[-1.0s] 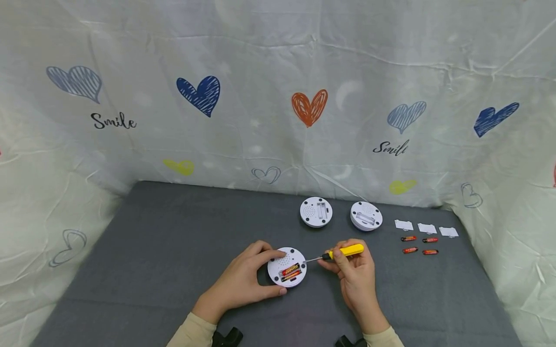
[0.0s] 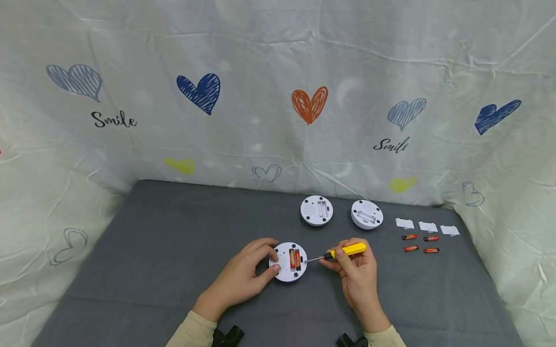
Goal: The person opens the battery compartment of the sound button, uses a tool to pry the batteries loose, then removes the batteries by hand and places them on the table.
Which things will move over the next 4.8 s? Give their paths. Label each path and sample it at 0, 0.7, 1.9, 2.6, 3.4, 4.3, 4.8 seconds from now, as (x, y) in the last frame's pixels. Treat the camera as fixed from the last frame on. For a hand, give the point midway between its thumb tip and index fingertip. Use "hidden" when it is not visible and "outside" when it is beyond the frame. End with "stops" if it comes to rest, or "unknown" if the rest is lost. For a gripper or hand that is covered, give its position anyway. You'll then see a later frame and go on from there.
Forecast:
yellow-handled screwdriver: (335, 254) (332, 256) (328, 258) (330, 257) (335, 252) (345, 248) (359, 245)
left hand: (263, 263) (266, 266) (273, 275) stops
right hand: (321, 244) (315, 249) (310, 254) (311, 252) (320, 246) (330, 232) (342, 234)

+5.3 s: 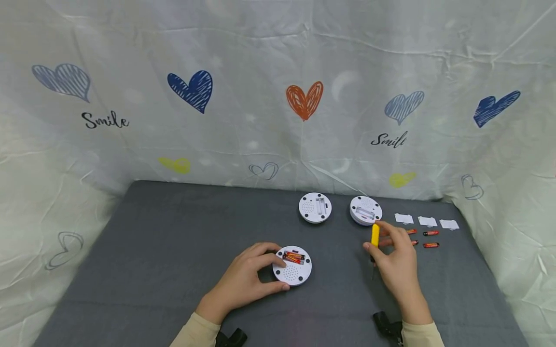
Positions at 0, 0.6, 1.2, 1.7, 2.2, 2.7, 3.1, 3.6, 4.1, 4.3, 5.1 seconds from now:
yellow-handled screwdriver: (374, 251) (373, 260) (374, 261) stops
orange and black battery: (295, 255) (295, 255) (295, 255) (296, 256) (298, 257) (301, 259) (302, 261) (302, 264) stops
right hand: (351, 232) (349, 239) (347, 242) (340, 232) (295, 252) (281, 259) (281, 263) (283, 263) (285, 261) (286, 263) (288, 276)

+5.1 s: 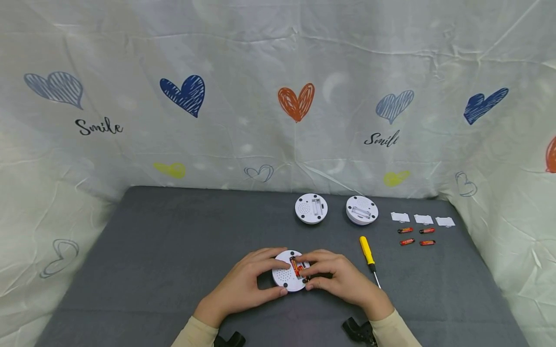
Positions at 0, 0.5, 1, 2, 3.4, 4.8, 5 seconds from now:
orange and black battery: (301, 267) (303, 269) (323, 258) (437, 235) (448, 232) hidden hidden
right hand: (286, 278) (288, 281) (306, 265) (412, 237) (425, 230) (396, 218) (386, 220)

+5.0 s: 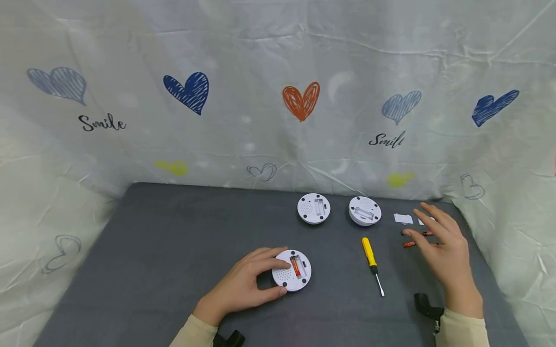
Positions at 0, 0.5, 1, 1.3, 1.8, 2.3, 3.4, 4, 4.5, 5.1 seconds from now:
orange and black battery: (295, 267) (295, 267) (295, 267) (295, 267) (296, 268) (296, 269) (300, 263) (302, 259) (337, 240) (415, 228)
right hand: (390, 222) (355, 223) (302, 242) (283, 257) (276, 265) (275, 268) (278, 265) (280, 260) (315, 241) (391, 226)

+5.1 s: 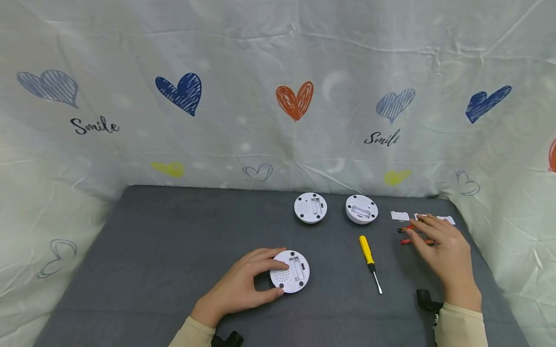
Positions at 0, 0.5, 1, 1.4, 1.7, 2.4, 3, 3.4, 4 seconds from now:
orange and black battery: (411, 226) (448, 235) (454, 243) (453, 243) (453, 243) hidden hidden (453, 247) (453, 247)
right hand: (387, 224) (425, 233) (430, 240) (428, 242) (427, 240) (432, 232) (394, 224) (349, 225) (281, 263)

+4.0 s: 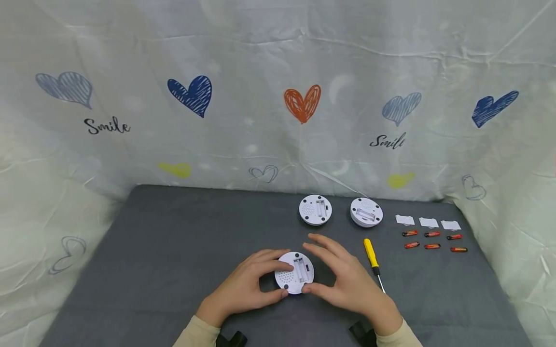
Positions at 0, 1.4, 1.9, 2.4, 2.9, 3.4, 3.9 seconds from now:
round white sound button: (295, 273) (283, 265) (272, 254) (265, 238) (261, 223) (261, 213) hidden
left hand: (275, 277) (266, 271) (254, 261) (247, 245) (244, 229) (245, 219) unknown
right hand: (287, 263) (268, 270) (258, 259) (251, 242) (247, 225) (247, 214) unknown

